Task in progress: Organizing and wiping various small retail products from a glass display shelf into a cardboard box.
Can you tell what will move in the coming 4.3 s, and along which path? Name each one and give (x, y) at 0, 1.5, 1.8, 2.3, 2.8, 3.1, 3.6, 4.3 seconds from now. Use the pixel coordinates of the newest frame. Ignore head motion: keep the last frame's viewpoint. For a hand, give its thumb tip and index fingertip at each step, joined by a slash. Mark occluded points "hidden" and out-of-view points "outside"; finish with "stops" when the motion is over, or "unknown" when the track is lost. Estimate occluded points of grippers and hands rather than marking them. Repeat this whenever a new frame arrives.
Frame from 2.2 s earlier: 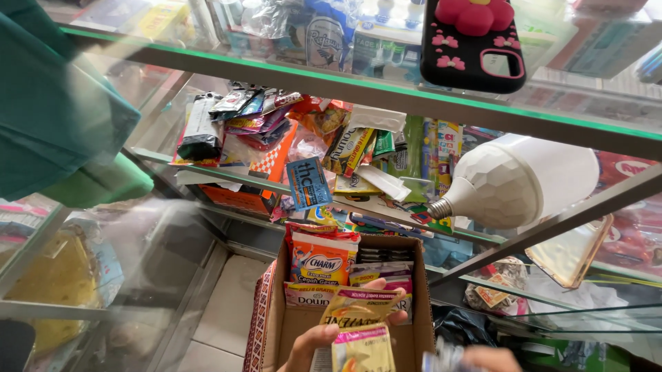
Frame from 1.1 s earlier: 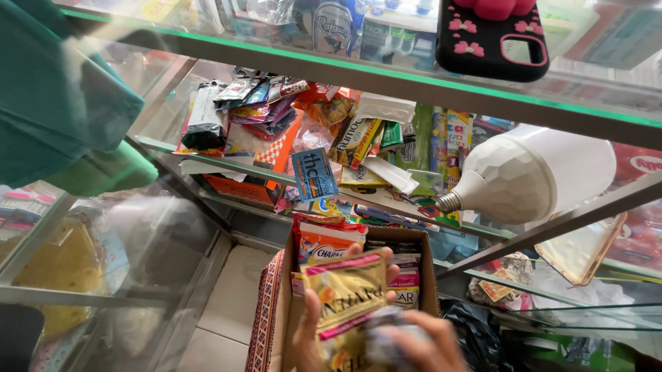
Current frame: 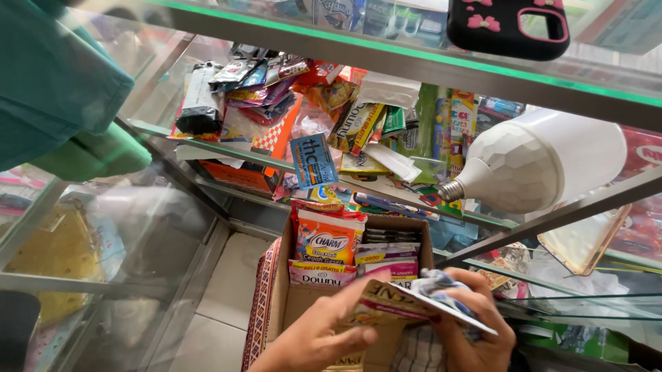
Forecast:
gold Pantene sachet strip: (403, 305) (391, 309) (412, 307) (396, 334) (371, 292) (369, 299) (390, 319) (387, 329)
blue and white checkered cloth: (437, 320) (429, 314) (440, 362) (450, 368) (376, 321) (409, 309) (428, 329) (452, 339)
left hand: (367, 326)/(378, 287) (360, 322)/(370, 302) (375, 326)/(363, 271) (372, 342)/(370, 314) (347, 299)/(349, 289) (354, 304)/(374, 281) (371, 311)/(368, 308) (352, 304)/(388, 299)
right hand: (426, 314)/(431, 296) (435, 294)/(430, 268) (443, 319)/(426, 302) (427, 321)/(403, 305) (390, 336)/(399, 317) (397, 308)/(404, 293) (415, 321)/(416, 289) (436, 363)/(431, 337)

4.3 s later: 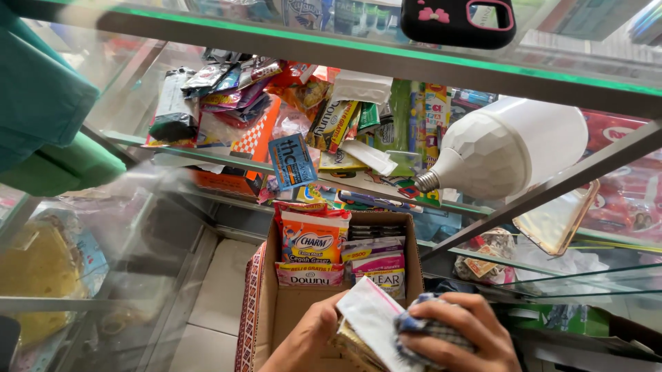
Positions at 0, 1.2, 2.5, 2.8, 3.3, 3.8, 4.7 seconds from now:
gold Pantene sachet strip: (370, 325) (381, 312) (366, 298) (373, 295) (354, 292) (375, 310) (356, 304)
blue and white checkered cloth: (432, 331) (434, 325) (421, 324) (435, 330) (433, 310) (409, 306) (400, 317)
left hand: (333, 303)/(371, 296) (372, 328)/(362, 283) (321, 312)/(358, 280) (360, 325)/(372, 292) (329, 303)/(336, 274) (387, 362)/(357, 281) (334, 327)/(355, 269)
right hand: (418, 355)/(411, 330) (413, 340)/(411, 291) (393, 351)/(400, 332) (404, 328)/(421, 306) (418, 316)/(411, 289) (385, 332)/(392, 292) (379, 339)/(391, 298)

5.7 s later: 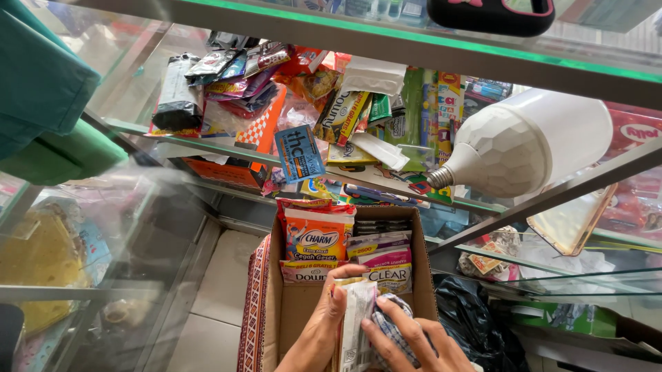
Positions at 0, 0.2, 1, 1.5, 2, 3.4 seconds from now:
gold Pantene sachet strip: (356, 322) (359, 321) (374, 335) (351, 360) (382, 307) (391, 286)
blue and white checkered cloth: (393, 329) (391, 334) (396, 357) (383, 364) hidden (444, 331)
left hand: (334, 289)/(362, 274) (367, 313)/(366, 274) (384, 354)/(375, 275) (371, 361)/(360, 329) (371, 337)/(374, 257) (392, 297)/(396, 285)
right hand: (385, 355)/(371, 320) (391, 353)/(371, 326) (393, 348)/(388, 301) (386, 353)/(365, 335) (416, 327)/(414, 297) (431, 315)/(441, 295)

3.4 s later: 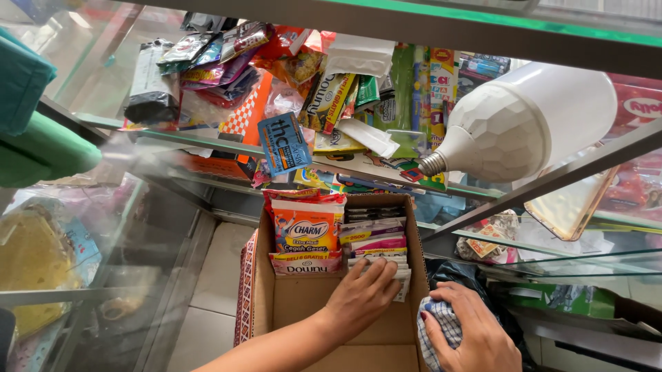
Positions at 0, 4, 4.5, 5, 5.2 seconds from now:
gold Pantene sachet strip: (385, 281) (352, 286) stops
blue and white checkered cloth: (439, 329) hidden hidden hidden (420, 303)
blue So Klin detergent packet: (208, 52) hidden hidden (375, 309) (369, 309)
black and white Lifebuoy sachets: (185, 48) (301, 249) (284, 136) (273, 132) (273, 132)
left hand: (385, 293)/(389, 281) (263, 233)/(261, 239) (293, 104)/(276, 73) (351, 318)/(370, 297) (348, 306)/(362, 284)

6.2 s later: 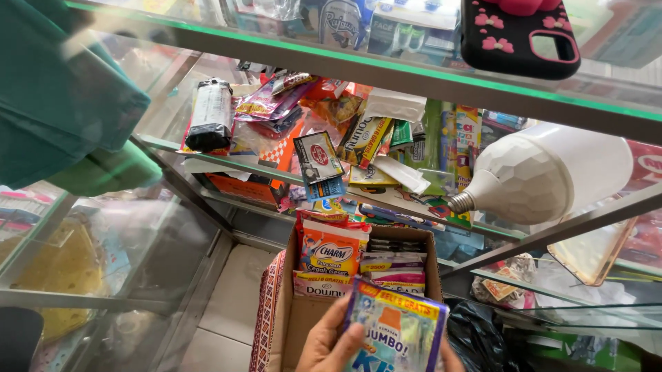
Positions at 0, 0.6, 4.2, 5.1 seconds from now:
blue and white checkered cloth: (380, 334) (367, 344) (372, 342) (432, 310)
blue So Klin detergent packet: (393, 333) (344, 315) (325, 283) (325, 283)
black and white Lifebuoy sachets: (318, 156) (318, 156) (290, 179) (383, 316)
left hand: (355, 325)/(357, 290) (323, 338)/(340, 315) (284, 181)/(280, 184) (344, 314)/(346, 320)
right hand: (418, 352)/(422, 323) (362, 351)/(366, 330) (408, 368)/(418, 349) (431, 301)/(457, 283)

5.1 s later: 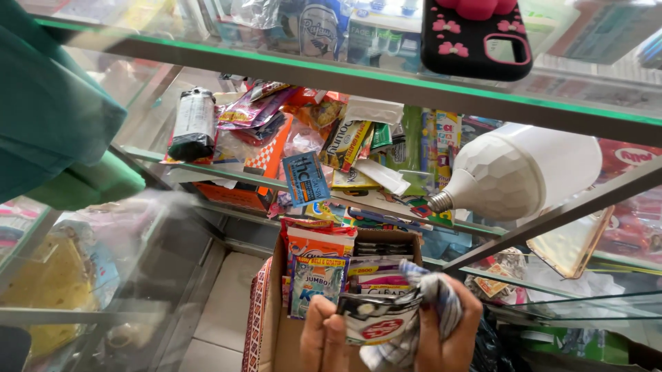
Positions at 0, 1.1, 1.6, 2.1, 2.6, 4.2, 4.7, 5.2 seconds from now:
blue and white checkered cloth: (426, 310) (376, 351) (396, 346) (390, 353) outside (442, 367) (433, 368) (424, 369)
black and white Lifebuoy sachets: (379, 318) (373, 307) (373, 327) (359, 310) (399, 352) (378, 338) stops
orange packet: (308, 97) (308, 97) (308, 97) (308, 97) (308, 97) (308, 97) (302, 79) (296, 61)
left hand: (338, 318)/(341, 323) (346, 301)/(377, 273) (373, 314)/(353, 271) (347, 309)/(353, 289) (395, 360)/(395, 341) (294, 148)/(300, 129) (312, 100)/(300, 78) (258, 87)/(248, 83)
right hand: (425, 301)/(450, 282) (363, 352)/(372, 335) (383, 346)/(394, 325) (382, 341)/(392, 323) outside/(527, 365) outside/(449, 361) unknown

